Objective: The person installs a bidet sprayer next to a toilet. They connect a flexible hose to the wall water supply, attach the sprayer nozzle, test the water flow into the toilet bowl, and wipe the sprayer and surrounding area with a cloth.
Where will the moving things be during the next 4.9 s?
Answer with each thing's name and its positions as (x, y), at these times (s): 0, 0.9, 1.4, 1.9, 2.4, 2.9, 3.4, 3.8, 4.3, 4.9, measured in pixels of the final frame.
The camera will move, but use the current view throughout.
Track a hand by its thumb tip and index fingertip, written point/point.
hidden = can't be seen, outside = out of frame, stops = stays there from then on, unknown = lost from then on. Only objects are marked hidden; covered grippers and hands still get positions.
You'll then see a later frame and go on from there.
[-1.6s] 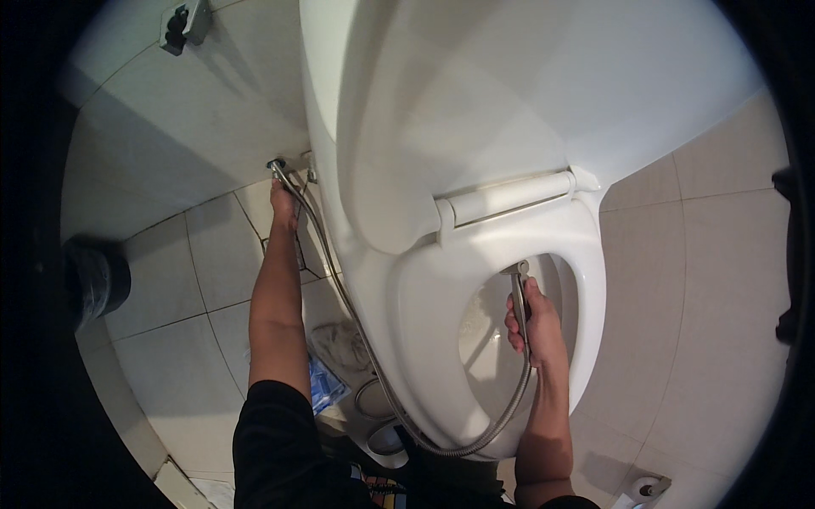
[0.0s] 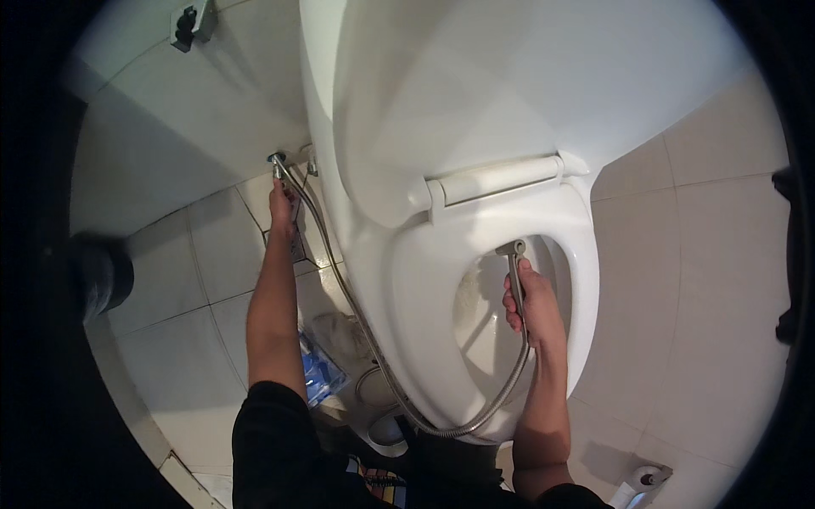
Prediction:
left hand: (276, 180)/(290, 184) (273, 212)/(265, 211) (273, 172)/(292, 176) (265, 175)/(286, 169) (265, 175)/(285, 173) (265, 174)/(284, 170) (280, 174)/(279, 186) stops

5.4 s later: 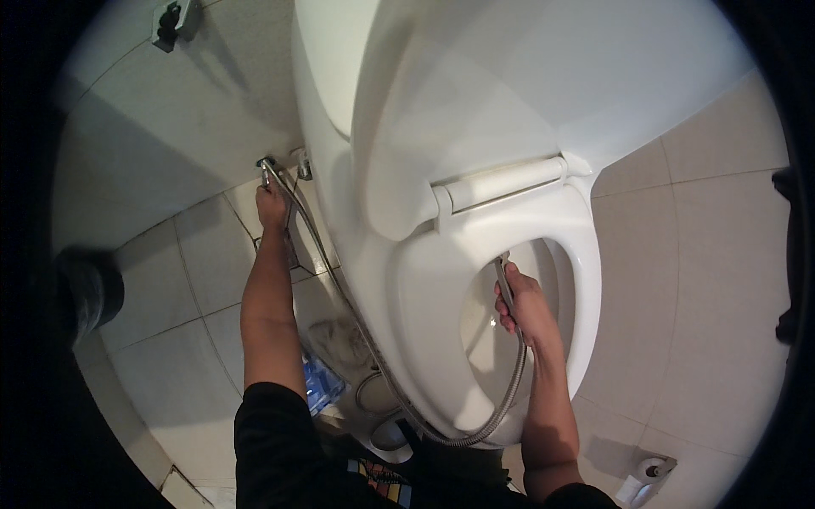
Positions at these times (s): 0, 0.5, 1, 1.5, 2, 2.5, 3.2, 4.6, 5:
chrome bidet sprayer with hose: (504, 282) (506, 272) (575, 293) (571, 302) (565, 304) (582, 299) (576, 310) (574, 342) outside
left hand: (272, 176)/(270, 189) (277, 332)/(259, 326) (281, 443)/(261, 436) (284, 424)/(261, 415) (284, 420)/(261, 411) (278, 418)/(260, 409) (278, 419)/(258, 410) (298, 422)/(273, 403) outside
right hand: (513, 261)/(499, 294) (515, 256)/(503, 291) (591, 280)/(561, 306) (582, 293)/(560, 319) (577, 287)/(559, 317) (602, 283)/(568, 306) (592, 298)/(561, 319) (559, 352)/(556, 334) outside

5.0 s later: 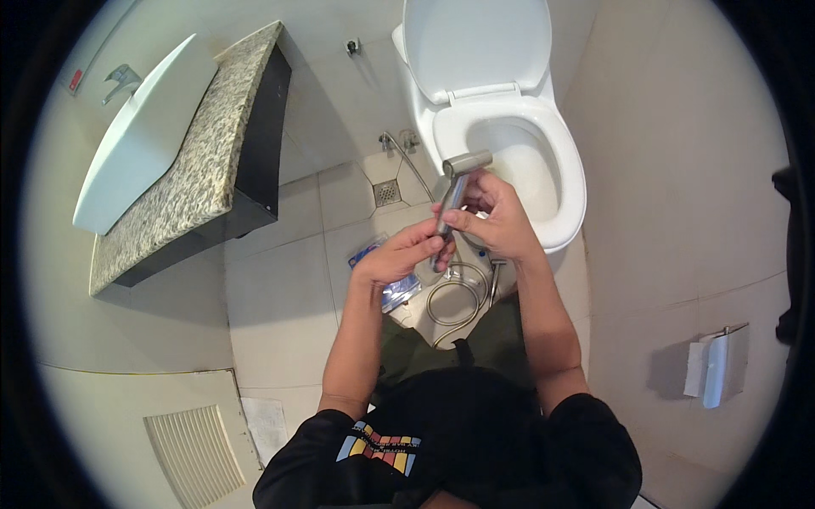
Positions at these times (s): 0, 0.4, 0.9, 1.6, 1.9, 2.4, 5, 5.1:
chrome bidet sprayer with hose: (456, 188) (403, 171) (327, 132) (288, 163) (278, 374) hidden hidden hidden
off-white cloth: (427, 257) (430, 257) (433, 257) (438, 280) (386, 266) (318, 260) (439, 236) (442, 239)
left hand: (438, 233)/(459, 227) (394, 222)/(404, 216) (320, 191)/(358, 177) (331, 184)/(331, 157) (302, 242)/(344, 228) unknown
right hand: (444, 214)/(442, 179) (391, 206)/(396, 167) (435, 264)/(447, 256) (449, 265)/(461, 267) (368, 315)/(409, 224) (312, 271)/(319, 230) (433, 248)/(442, 240) (435, 251)/(443, 240)

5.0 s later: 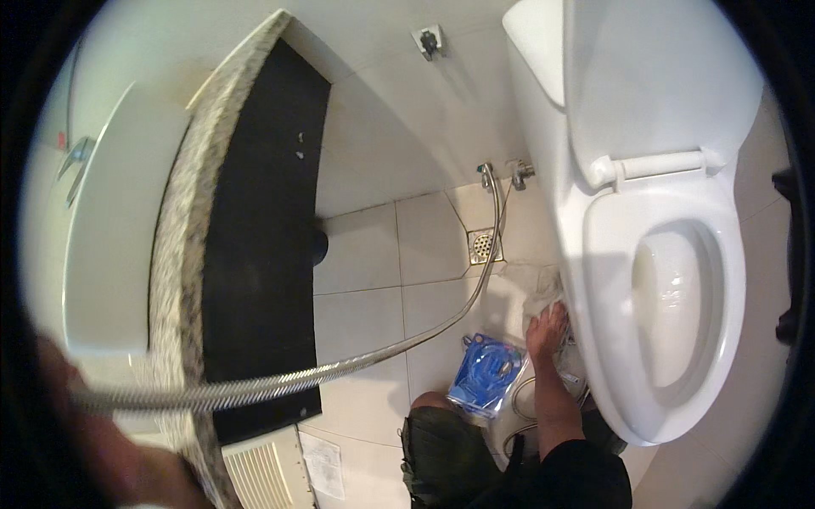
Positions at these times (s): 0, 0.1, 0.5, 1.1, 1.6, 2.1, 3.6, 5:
chrome bidet sprayer with hose: hidden hidden outside outside (411, 13) stops
off-white cloth: (540, 295) (544, 302) (530, 306) (527, 305) (535, 301) (542, 302) (471, 394) (453, 84)
right hand: (532, 317)/(544, 307) (533, 323)/(546, 309) (529, 319)/(543, 301) (526, 322)/(540, 304) (529, 323)/(542, 309) (532, 324)/(546, 308) (472, 451)/(467, 426) (571, 419)/(583, 405)

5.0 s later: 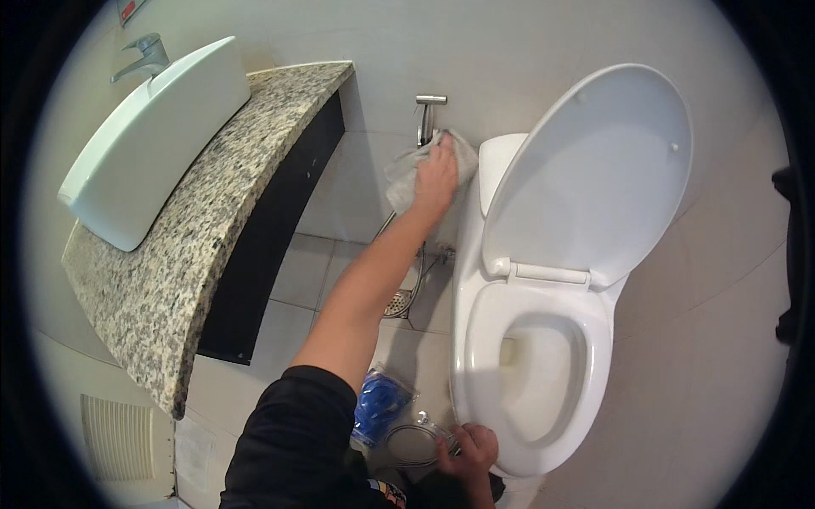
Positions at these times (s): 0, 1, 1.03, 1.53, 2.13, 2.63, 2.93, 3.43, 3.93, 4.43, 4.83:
off-white cloth: (427, 172) (326, 422) (324, 427) (339, 436) (248, 421) (329, 360) (349, 352) (359, 368) (264, 412) (256, 425) (256, 425)
left hand: (446, 173)/(451, 150) (313, 390)/(331, 387) (308, 394)/(326, 391) (325, 407)/(343, 403) (249, 400)/(244, 390) (343, 350)/(328, 336) (374, 347)/(362, 331) (383, 375)/(380, 360) (267, 390)/(242, 371) (372, 441)/(346, 410) (373, 423)/(341, 395)
right hand: (441, 439)/(453, 429) (445, 427)/(457, 423) (445, 426)/(457, 422) (442, 419)/(455, 417) (441, 418)/(454, 418) (440, 421)/(456, 420) (438, 425)/(455, 421) (434, 424)/(453, 421) (428, 417)/(446, 414) stops

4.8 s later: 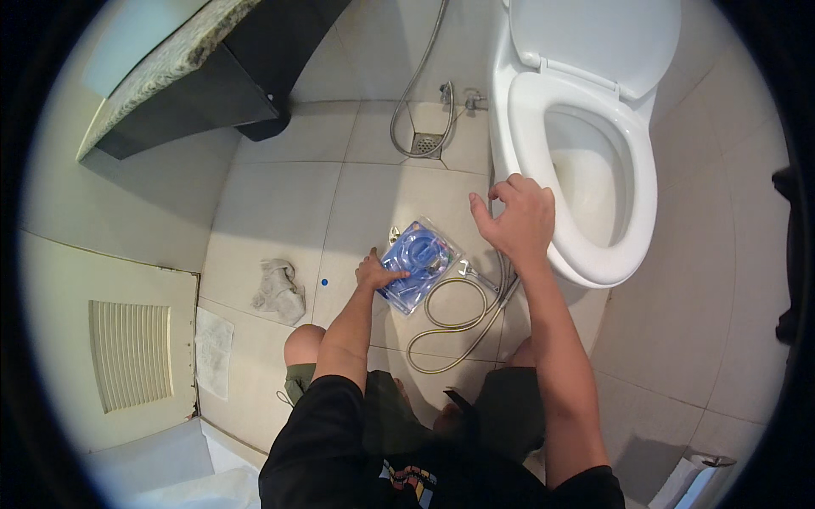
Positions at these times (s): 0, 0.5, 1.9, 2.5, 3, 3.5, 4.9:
off-white cloth: (279, 291) (279, 291) (279, 291) (279, 291) (275, 292) (299, 281) (320, 296)
blue plastic blister package: (414, 265) (410, 261) (390, 271) stops
red-handled pliers: (474, 274) (474, 274) (475, 271) (380, 305) (263, 369) (253, 358) (239, 421)
left hand: (407, 277)/(371, 251) (394, 275)/(387, 265) (387, 285)/(351, 285) (370, 277)/(389, 283) (230, 334)/(243, 346) (231, 331)/(239, 342) (203, 410)/(211, 404)
right hand: (477, 199)/(496, 203) (478, 209)/(490, 208) (475, 280)/(481, 274) (381, 320)/(383, 297) (276, 313)/(263, 279) (299, 294)/(300, 286) (344, 263)/(338, 240)

